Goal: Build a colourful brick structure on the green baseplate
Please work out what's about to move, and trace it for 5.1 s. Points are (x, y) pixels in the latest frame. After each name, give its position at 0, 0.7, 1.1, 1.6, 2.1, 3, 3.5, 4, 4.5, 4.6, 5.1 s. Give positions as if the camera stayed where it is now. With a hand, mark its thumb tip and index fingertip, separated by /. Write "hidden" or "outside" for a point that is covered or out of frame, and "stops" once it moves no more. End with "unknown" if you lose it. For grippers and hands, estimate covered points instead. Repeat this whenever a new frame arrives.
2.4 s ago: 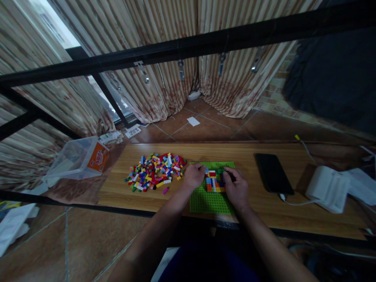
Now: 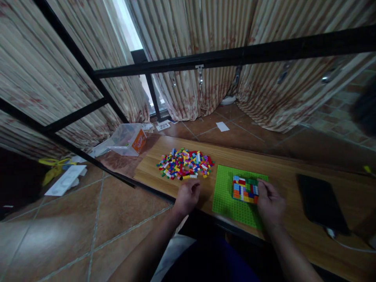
small black brick: hidden hidden hidden hidden (187, 166) (198, 177) hidden hidden hidden hidden hidden
left hand: (199, 187)/(203, 185) (169, 173)/(171, 171) (171, 163)/(171, 158) (179, 161)/(179, 158) (188, 167)/(189, 161) (197, 180)/(198, 176) (190, 169)/(192, 165) (205, 158)/(208, 156) (206, 156)/(210, 154) (210, 157)/(215, 156) (230, 177)/(233, 175)

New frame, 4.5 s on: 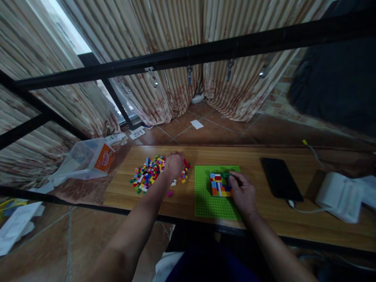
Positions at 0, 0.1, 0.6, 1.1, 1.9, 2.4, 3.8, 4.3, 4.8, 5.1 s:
small lavender brick: hidden hidden (203, 174) (209, 178) (211, 178) (213, 181) stops
left hand: (181, 161)/(185, 158) (184, 161)/(190, 158) (206, 178)/(208, 175) (210, 180)/(212, 178) (209, 180)/(215, 180) (208, 177)/(209, 172) (205, 172)/(210, 179) (214, 177)/(213, 179) (213, 178)/(213, 179) (200, 185)/(204, 182)

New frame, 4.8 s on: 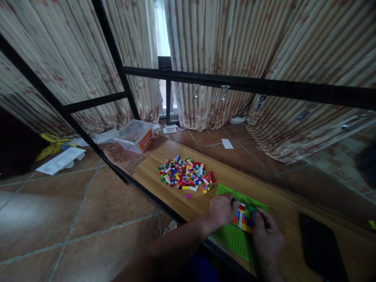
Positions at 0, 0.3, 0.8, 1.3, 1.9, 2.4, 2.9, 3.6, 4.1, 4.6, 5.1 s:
long white brick: (193, 189) (193, 189) (193, 189) (194, 188) (197, 186) (235, 195) (244, 196) (245, 200) (246, 202) stops
left hand: (238, 202)/(236, 204) (222, 203)/(226, 201) (186, 188)/(191, 186) (193, 190)/(196, 190) (197, 186)/(198, 186) (237, 194)/(238, 195) (241, 195)/(248, 197) (243, 201)/(248, 205) stops

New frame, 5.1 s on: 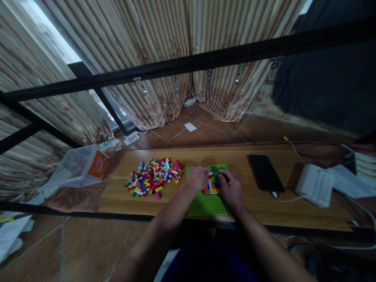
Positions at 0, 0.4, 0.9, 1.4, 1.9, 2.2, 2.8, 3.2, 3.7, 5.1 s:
long yellow brick: (159, 189) (159, 189) (159, 189) hidden hidden hidden hidden hidden (164, 190) (150, 201)
left hand: (208, 175)/(212, 174) (184, 179)/(189, 175) (151, 196)/(152, 191) (159, 189)/(162, 185) (163, 184)/(161, 182) (166, 183)/(161, 181) (160, 183)/(162, 180) (154, 181)/(158, 182) (157, 190)/(162, 192) (139, 201)/(143, 206)
right hand: (221, 175)/(217, 172) (221, 176)/(218, 172) (221, 176)/(219, 173) (221, 176)/(218, 173) (220, 176)/(218, 173) (221, 176)/(218, 172) (221, 176)/(218, 172) (222, 175)/(220, 172) (162, 189)/(163, 187) (155, 194)/(156, 188)

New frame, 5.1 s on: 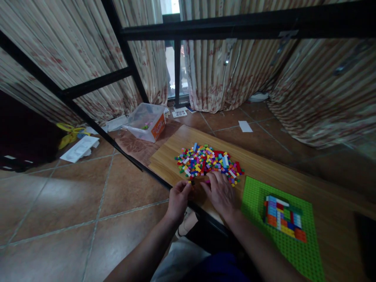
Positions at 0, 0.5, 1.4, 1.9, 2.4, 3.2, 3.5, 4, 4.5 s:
long yellow brick: (192, 183) (201, 184) (219, 188) (290, 209) (283, 203) (281, 204) stops
left hand: (194, 182)/(192, 187) (205, 182)/(204, 186) (222, 189)/(217, 187) (258, 207)/(257, 200) (272, 196)/(277, 194) (274, 196)/(277, 197) (273, 196)/(276, 196) (269, 199)/(270, 191) (275, 220)/(269, 192)
right hand: (204, 181)/(206, 176) (205, 178)/(202, 180) (226, 187)/(221, 184) (297, 215)/(286, 211) (292, 204)/(284, 203) (289, 200)/(286, 200) (287, 199)/(283, 199) (324, 215)/(310, 206) (318, 220)/(304, 208)

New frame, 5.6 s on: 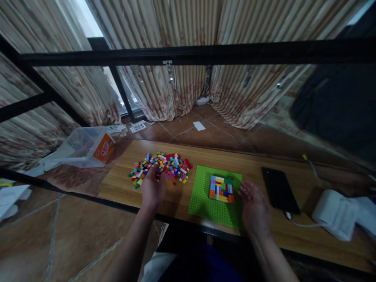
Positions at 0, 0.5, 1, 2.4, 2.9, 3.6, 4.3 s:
long red brick: hidden (220, 217) (234, 193) (226, 183) stops
left hand: (164, 174)/(162, 167) (222, 218)/(222, 223) (212, 194)/(213, 195) (222, 179)/(226, 179) (223, 180)/(225, 180) (180, 163)/(185, 164) (184, 164)/(187, 164)
right hand: (252, 186)/(245, 184) (225, 223)/(217, 214) (240, 198)/(236, 196) (230, 184)/(229, 180) (230, 184)/(229, 180) (241, 183)/(236, 182) (241, 182)/(235, 182)

